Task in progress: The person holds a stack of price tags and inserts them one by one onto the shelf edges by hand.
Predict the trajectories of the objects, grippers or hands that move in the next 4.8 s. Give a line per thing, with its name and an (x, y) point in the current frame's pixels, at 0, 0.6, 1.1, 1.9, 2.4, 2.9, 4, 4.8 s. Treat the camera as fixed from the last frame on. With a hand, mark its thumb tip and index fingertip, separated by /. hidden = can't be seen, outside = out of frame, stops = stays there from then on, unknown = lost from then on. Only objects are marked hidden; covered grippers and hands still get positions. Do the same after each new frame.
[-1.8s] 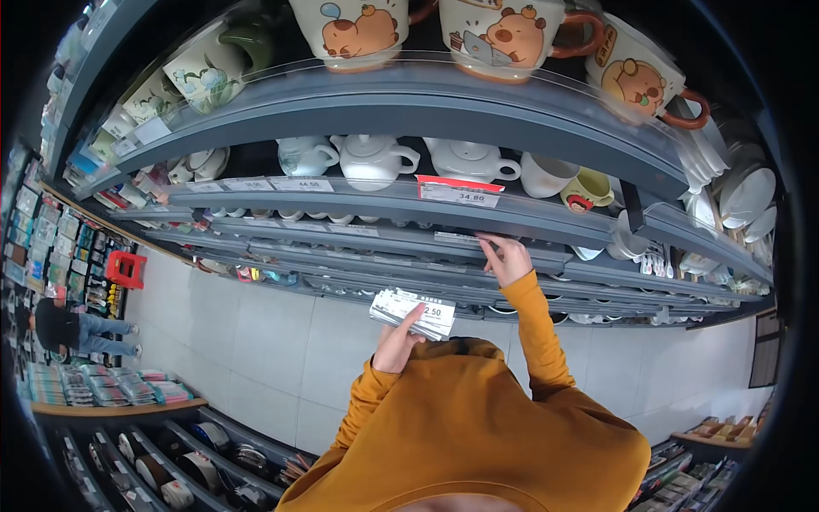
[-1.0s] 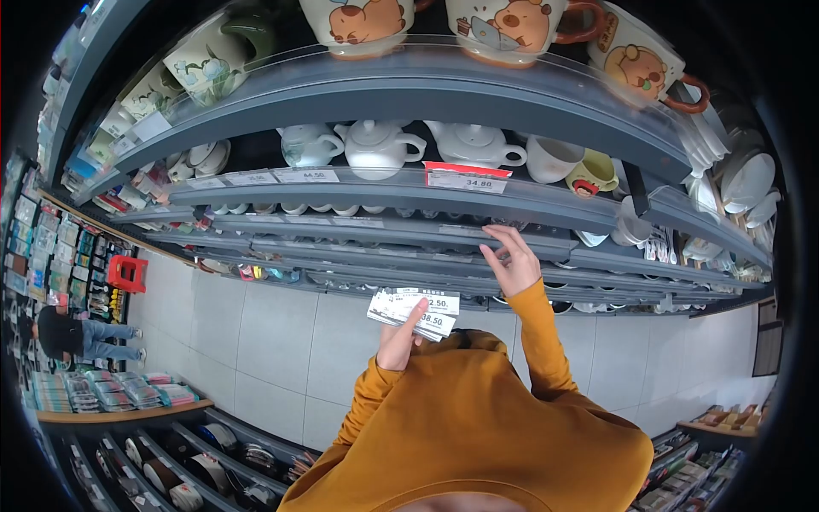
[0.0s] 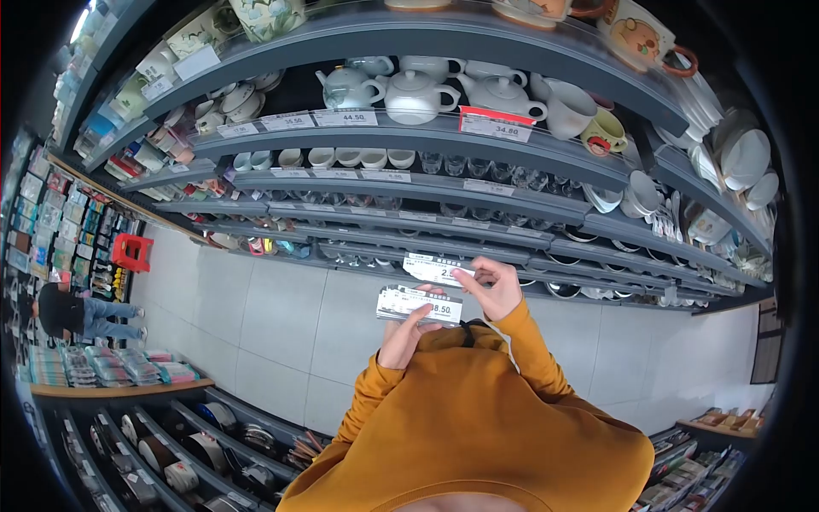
stack of price tags: (418, 307) (495, 377) (519, 424) (519, 423) (528, 421) (531, 411) (370, 271) (363, 240)
2.50 price tag: (436, 269) (520, 343) (575, 357) (553, 365) (550, 379) (548, 368) (445, 187) (438, 175)
38.50 price tag: (424, 306) (499, 376) (523, 424) (525, 423) (531, 421) (534, 411) (374, 270) (367, 238)
left hand: (426, 307)/(428, 288) (502, 379)/(506, 359) (527, 422)/(531, 408) (530, 425)/(532, 405) (538, 421)/(541, 403) (539, 413)/(544, 397) (373, 269)/(382, 258) (365, 235)/(377, 228)
right hand: (457, 276)/(467, 280) (545, 364)/(544, 368) (602, 389)/(594, 381) (588, 393)/(579, 385) (587, 401)/(595, 374) (577, 387)/(586, 364) (461, 191)/(463, 186) (452, 172)/(457, 167)

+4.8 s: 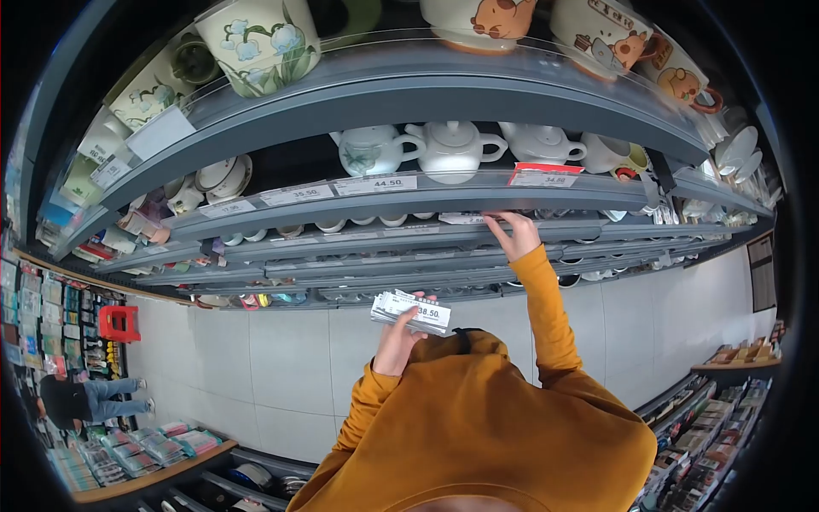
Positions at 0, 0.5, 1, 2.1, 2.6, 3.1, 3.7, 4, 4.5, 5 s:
stack of price tags: (411, 314) (415, 309) (418, 314) (502, 373) (561, 425) (576, 426) (576, 414) (550, 417) (529, 421) (529, 420)
38.50 price tag: (415, 311) (419, 306) (422, 313) (527, 348) (629, 366) (635, 374) (629, 363) (612, 367) (600, 367) (602, 366)
18.80 price tag: hidden hidden hidden (508, 370) (566, 421) (580, 423) (583, 409) (557, 411) (536, 415) (537, 415)
left hand: (415, 309)/(420, 296) (419, 305)/(425, 292) (424, 311)/(429, 295) (515, 367)/(509, 356) (573, 420)/(568, 406) (585, 427)/(580, 409) (586, 416)/(582, 398) (561, 419)/(556, 398) (540, 423)/(538, 400) (541, 422)/(538, 399)
right hand: (489, 221)/(490, 213) (492, 226)/(489, 218) (492, 229)/(492, 221) (548, 352)/(548, 347) (636, 375)/(634, 370) (643, 380)/(637, 375) (639, 368)/(631, 362) (623, 373)/(616, 366) (613, 373)/(605, 367) (615, 371)/(607, 366)

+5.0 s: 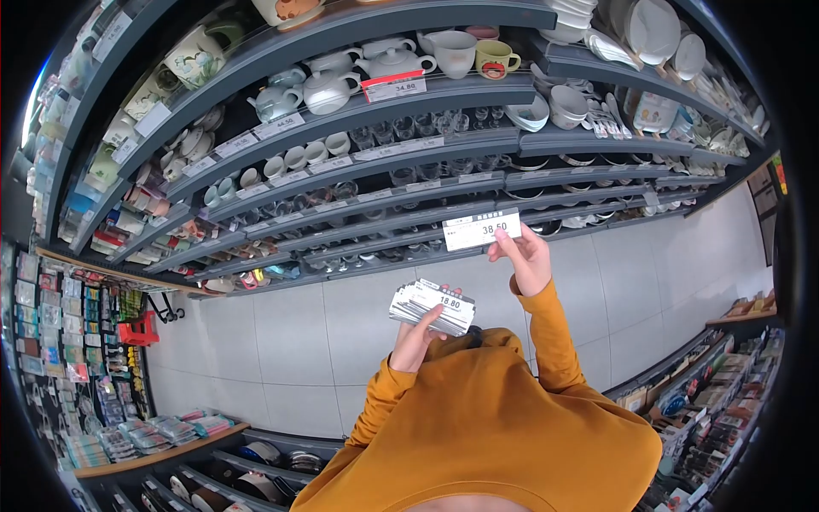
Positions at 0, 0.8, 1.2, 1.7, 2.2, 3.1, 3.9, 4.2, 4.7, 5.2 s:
stack of price tags: (431, 307) (444, 303) (443, 302) (443, 300) (443, 298) (480, 294) (505, 304) (505, 304) (508, 304) (503, 310)
38.50 price tag: (481, 229) (500, 228) (496, 226) (495, 224) (490, 219) (520, 213) (532, 213) (534, 212) (542, 214) (529, 224)
18.80 price tag: (440, 302) (452, 299) (450, 299) (451, 297) (450, 294) (486, 290) (514, 297) (515, 298) (517, 299) (510, 305)
left hand: (440, 306)/(443, 288) (452, 303)/(456, 287) (450, 302)/(454, 286) (451, 300)/(455, 286) (450, 297)/(453, 282) (486, 290)/(489, 277) (515, 298)/(516, 290) (515, 299)/(516, 294) (519, 299)/(516, 287) (513, 305)/(512, 293)
right hand: (501, 234)/(492, 232) (514, 236)/(508, 230) (512, 234)/(506, 227) (510, 233)/(505, 225) (505, 227)/(499, 220) (535, 222)/(529, 215) (548, 219)/(540, 211) (550, 217)/(542, 211) (557, 219)/(550, 213) (544, 230)/(538, 224)

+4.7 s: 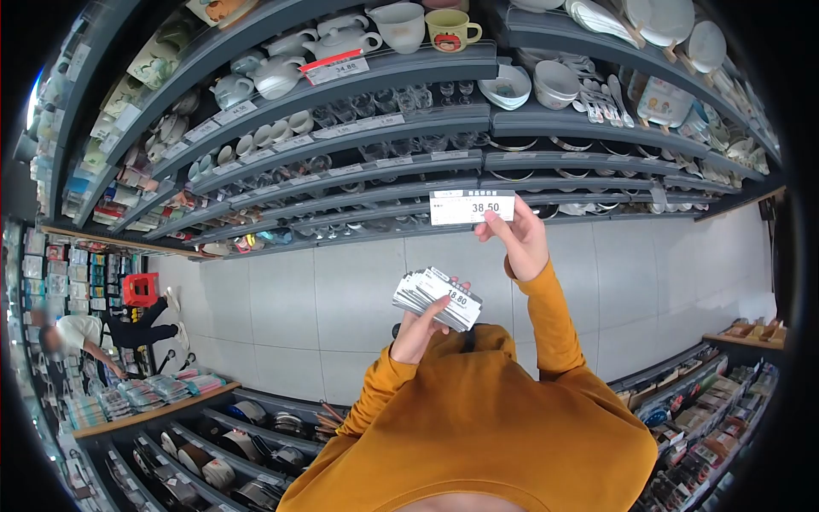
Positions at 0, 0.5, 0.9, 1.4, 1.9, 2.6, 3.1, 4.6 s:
stack of price tags: (438, 300) (431, 305) (406, 310) (326, 321) (213, 326) (213, 328) (230, 326) (313, 279)
38.50 price tag: (472, 207) (458, 218) (429, 223) (319, 236) (201, 264) (187, 269) (212, 256) (267, 84)
18.80 price tag: (448, 296) (440, 301) (414, 306) (332, 316) (216, 322) (215, 325) (234, 325) (321, 276)
left hand: (447, 297)/(452, 282) (439, 302)/(446, 287) (413, 308)/(423, 292) (326, 318)/(340, 304) (212, 325)/(220, 314) (212, 328)/(219, 317) (229, 327)/(239, 311) (315, 277)/(323, 261)
right hand: (490, 216)/(485, 208) (473, 226)/(469, 219) (442, 234)/(437, 224) (318, 247)/(317, 239) (192, 275)/(193, 267) (179, 279)/(180, 273) (204, 266)/(205, 260) (269, 77)/(269, 71)

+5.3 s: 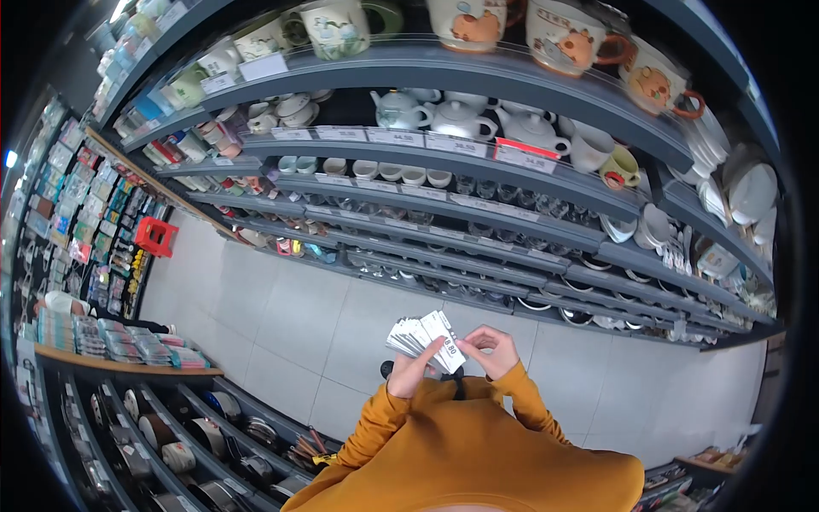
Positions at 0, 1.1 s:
stack of price tags: (420, 340) (411, 375)
18.80 price tag: (443, 340) (461, 317)
left hand: (439, 341)/(439, 333) (419, 373)/(426, 359)

